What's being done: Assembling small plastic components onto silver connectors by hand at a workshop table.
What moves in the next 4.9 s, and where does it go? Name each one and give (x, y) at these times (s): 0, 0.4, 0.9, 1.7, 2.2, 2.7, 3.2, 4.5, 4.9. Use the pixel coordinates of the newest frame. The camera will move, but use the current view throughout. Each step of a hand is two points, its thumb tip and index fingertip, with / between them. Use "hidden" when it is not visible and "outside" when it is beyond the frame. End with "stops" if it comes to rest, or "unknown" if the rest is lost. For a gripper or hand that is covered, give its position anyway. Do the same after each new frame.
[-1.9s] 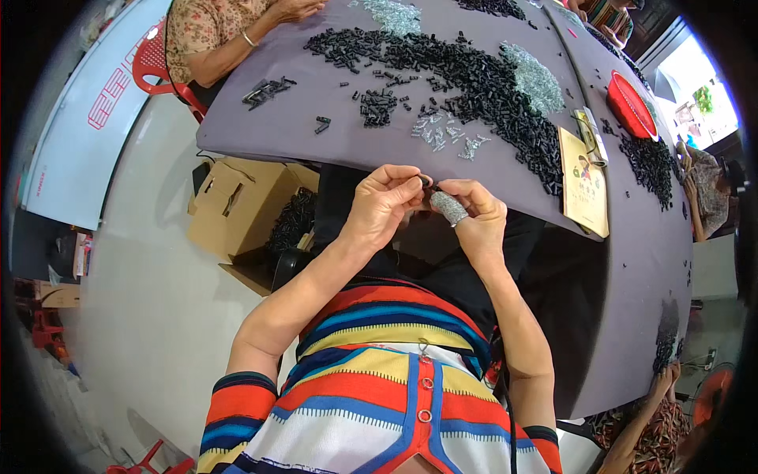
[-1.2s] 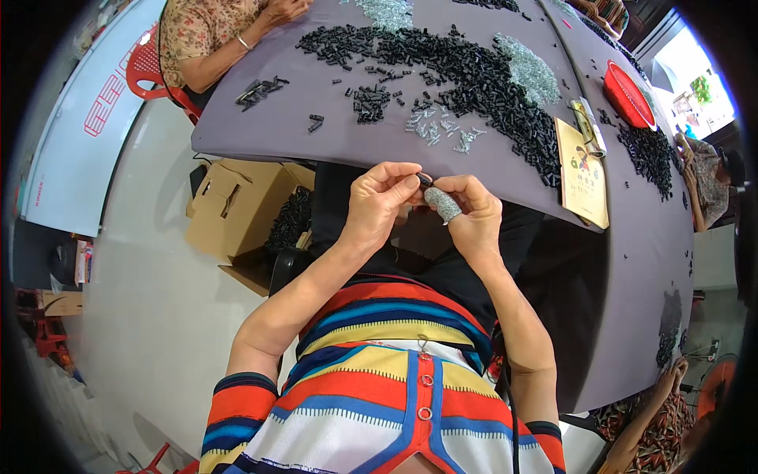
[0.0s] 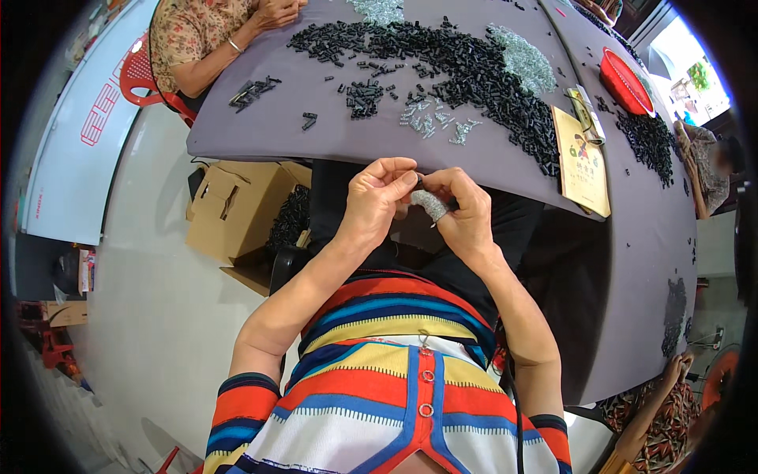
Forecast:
small black plastic sleeve: (419, 179) (428, 192) (427, 194) (432, 196) hidden hidden hidden hidden hidden
left hand: (410, 173)/(412, 163) (422, 184)/(419, 163) (418, 187)/(423, 169) (419, 188)/(424, 174) (357, 134)/(356, 128) (324, 113)/(320, 106) (313, 112)/(316, 104) stops
right hand: (429, 197)/(432, 182) (418, 209)/(422, 181) (411, 214)/(423, 189) (416, 206)/(423, 194) (455, 171)/(459, 157) (489, 169)/(484, 156) (487, 157)/(484, 148) (495, 138)/(485, 122) (500, 140)/(494, 126)

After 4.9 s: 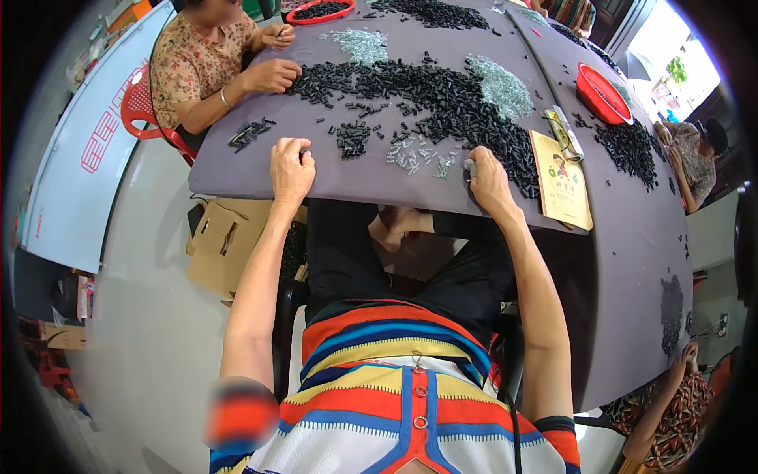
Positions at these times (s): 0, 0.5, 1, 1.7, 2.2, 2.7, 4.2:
left hand: (307, 153)/(307, 145) (424, 171)/(427, 167) (450, 186)/(451, 183) (446, 180)/(442, 193) (336, 167)/(332, 167) (345, 142)/(345, 133) (354, 138)/(356, 137)
right hand: (480, 169)/(474, 157) (470, 186)/(467, 179) (460, 189)/(458, 180) (461, 197)/(455, 189) (471, 183)/(468, 181) (468, 186)/(466, 184) (464, 189)/(463, 185)

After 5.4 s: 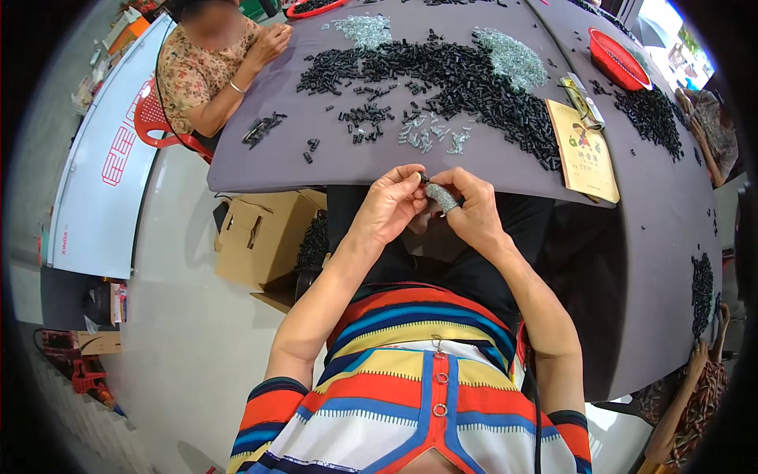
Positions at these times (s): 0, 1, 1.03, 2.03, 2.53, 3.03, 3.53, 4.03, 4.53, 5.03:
small black plastic sleeve: (424, 179) (417, 177) (418, 178) (424, 179) (438, 186) (432, 182) (406, 166) (395, 159) stops
left hand: (414, 174)/(420, 167) (407, 171)/(411, 169) (408, 171)/(412, 169) (413, 175)/(417, 172) (427, 184)/(430, 177) (424, 180)/(425, 173) (396, 164)/(399, 158) (383, 158)/(385, 153) stops
right hand: (442, 196)/(438, 182) (488, 155)/(488, 150) (491, 153)/(488, 146) (494, 154)/(487, 142) (455, 199)/(451, 184) (462, 195)/(457, 181) (511, 151)/(502, 137) (446, 122)/(436, 113) (420, 109)/(416, 103) (417, 110)/(412, 102)

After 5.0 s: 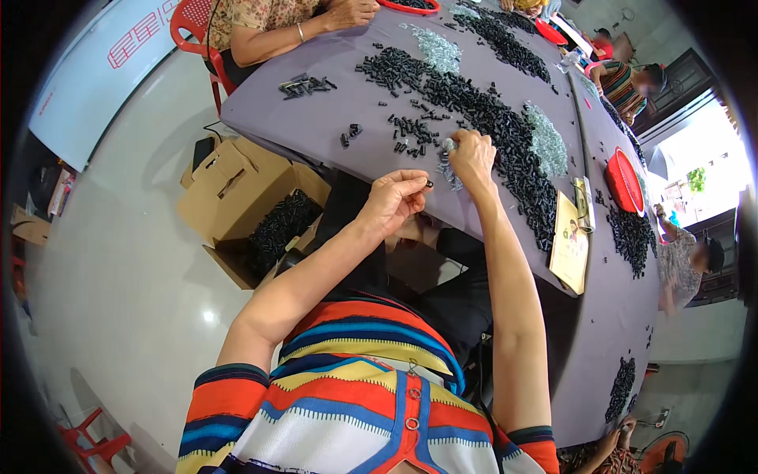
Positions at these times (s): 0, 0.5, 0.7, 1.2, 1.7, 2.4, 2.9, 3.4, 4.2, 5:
small black plastic sleeve: (430, 184) (430, 185) (431, 188) (456, 220) (457, 223) (459, 225) (459, 226) (457, 224) (460, 244) hidden
left hand: (420, 178)/(424, 176) (423, 181)/(427, 178) (425, 184)/(428, 180) (449, 214)/(452, 207) (452, 216)/(454, 209) (451, 219)/(457, 211) (452, 220)/(455, 214) (452, 220)/(455, 214) (457, 236)/(461, 219) (446, 212)/(446, 200)
right hand: (454, 147)/(453, 137) (457, 148)/(458, 139) (460, 184)/(459, 172) (464, 240)/(467, 230) (466, 244)/(469, 232) (468, 246)/(472, 234) (467, 244)/(469, 235) (460, 238)/(464, 231) (444, 253)/(458, 237) (458, 245)/(467, 228)

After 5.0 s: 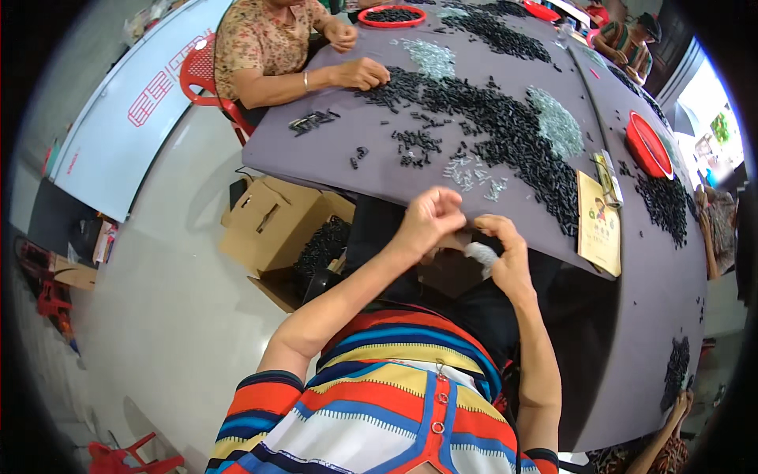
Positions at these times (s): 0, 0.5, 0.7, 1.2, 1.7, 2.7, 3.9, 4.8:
left hand: (457, 213)/(457, 202) (379, 150)/(378, 147) (371, 152)/(370, 150) (322, 187)/(322, 182) (394, 182)/(397, 179) (412, 169)/(413, 157) (401, 131)/(408, 126) (424, 138)/(417, 135)
right hand: (474, 243)/(480, 225) (500, 225)/(500, 220) (500, 226)/(499, 220) (500, 226)/(499, 221) (499, 231)/(496, 224) stops

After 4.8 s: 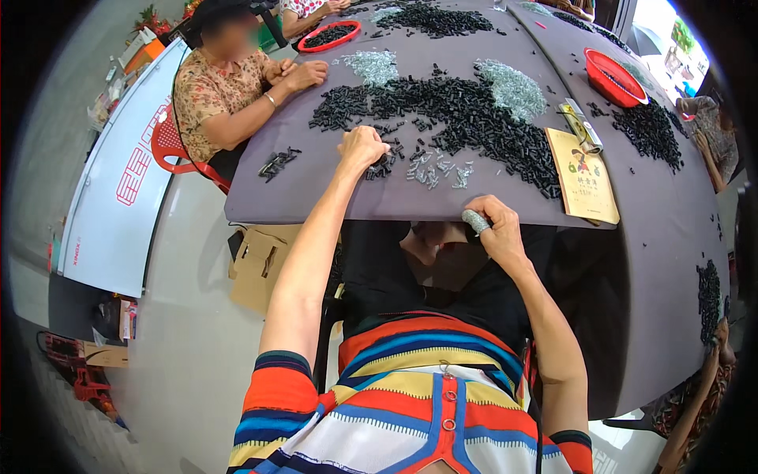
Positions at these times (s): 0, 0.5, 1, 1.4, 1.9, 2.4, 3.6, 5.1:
small black plastic sleeve: hidden hidden (415, 211) (415, 207) (419, 208) (431, 216) (429, 224) (421, 212)
left hand: (385, 147)/(378, 146) (392, 159)/(388, 158) (414, 214)/(410, 210) (413, 212)/(414, 197) (418, 214)/(420, 200) (427, 219)/(431, 206) (421, 216)/(423, 214) (411, 208)/(412, 204)
right hand: (476, 218)/(472, 210) (477, 216)/(473, 208) (502, 181)/(496, 175) (501, 179)/(497, 175) (507, 189)/(501, 177) (461, 217)/(450, 206) (452, 235)/(434, 223) (462, 200)/(443, 184)

